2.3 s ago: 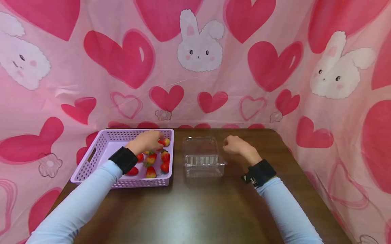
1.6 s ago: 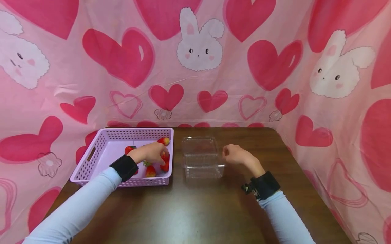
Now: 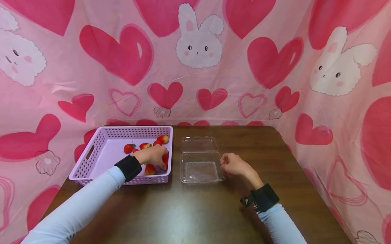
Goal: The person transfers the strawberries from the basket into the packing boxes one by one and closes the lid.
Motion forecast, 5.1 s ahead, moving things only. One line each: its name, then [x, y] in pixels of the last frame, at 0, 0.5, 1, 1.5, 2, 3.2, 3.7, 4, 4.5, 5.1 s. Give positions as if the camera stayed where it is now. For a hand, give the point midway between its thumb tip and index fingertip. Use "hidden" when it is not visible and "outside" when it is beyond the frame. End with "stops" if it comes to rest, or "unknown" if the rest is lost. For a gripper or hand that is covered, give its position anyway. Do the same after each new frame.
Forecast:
small round red strawberry: hidden hidden hidden [162, 154] [163, 150] [171, 147] [180, 150] [183, 151] [186, 153] [189, 157]
left hand: [167, 165] [166, 165] [164, 163] [163, 161] [163, 157] [172, 152] [182, 153] [185, 153] [188, 154] [190, 160]

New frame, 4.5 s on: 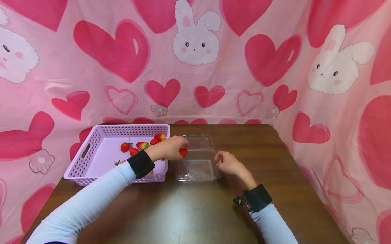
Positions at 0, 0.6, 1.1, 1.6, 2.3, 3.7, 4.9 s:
small round red strawberry: [183, 152] [186, 156] [187, 159] [192, 161] [192, 162] stops
left hand: [185, 153] [187, 158] [189, 162] [192, 164] [193, 165] [193, 167] [175, 151]

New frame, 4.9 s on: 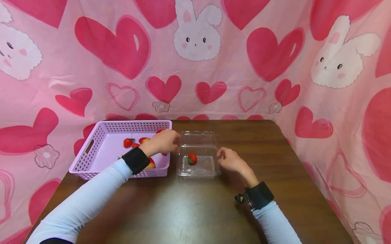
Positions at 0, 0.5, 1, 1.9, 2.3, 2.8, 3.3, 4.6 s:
left hand: [177, 146] [167, 143] [163, 143] [154, 161] [153, 164] stops

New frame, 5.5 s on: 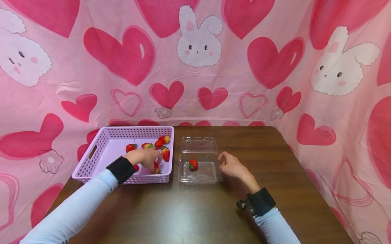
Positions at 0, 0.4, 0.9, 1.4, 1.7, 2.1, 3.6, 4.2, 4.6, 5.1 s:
red and yellow strawberry: [155, 167] [157, 165] [159, 158] [161, 153] [161, 150] [165, 147] [180, 151] [188, 154] [193, 157] [198, 160]
left hand: [155, 171] [156, 169] [157, 162] [160, 156] [159, 154] [165, 148] [180, 155] [189, 158] [195, 159] [199, 162]

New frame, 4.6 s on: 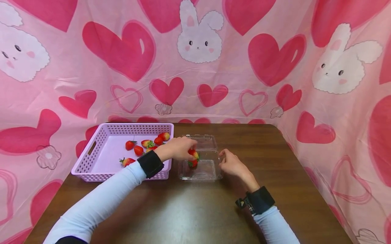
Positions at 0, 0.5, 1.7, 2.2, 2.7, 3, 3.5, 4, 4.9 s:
red and yellow strawberry: [193, 155] [197, 157] [206, 159] [209, 161] [211, 163] [210, 164] hidden hidden [206, 163]
left hand: [194, 157] [198, 160] [207, 163] [211, 166] [210, 164] [209, 165] [209, 166] [209, 166] [209, 163]

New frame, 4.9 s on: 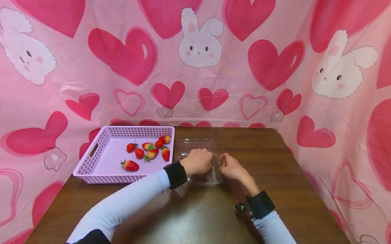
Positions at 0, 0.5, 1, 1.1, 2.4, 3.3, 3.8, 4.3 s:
left hand: [208, 165] [205, 159] [199, 152] [196, 149] [173, 140] [168, 147] [167, 150] [166, 153]

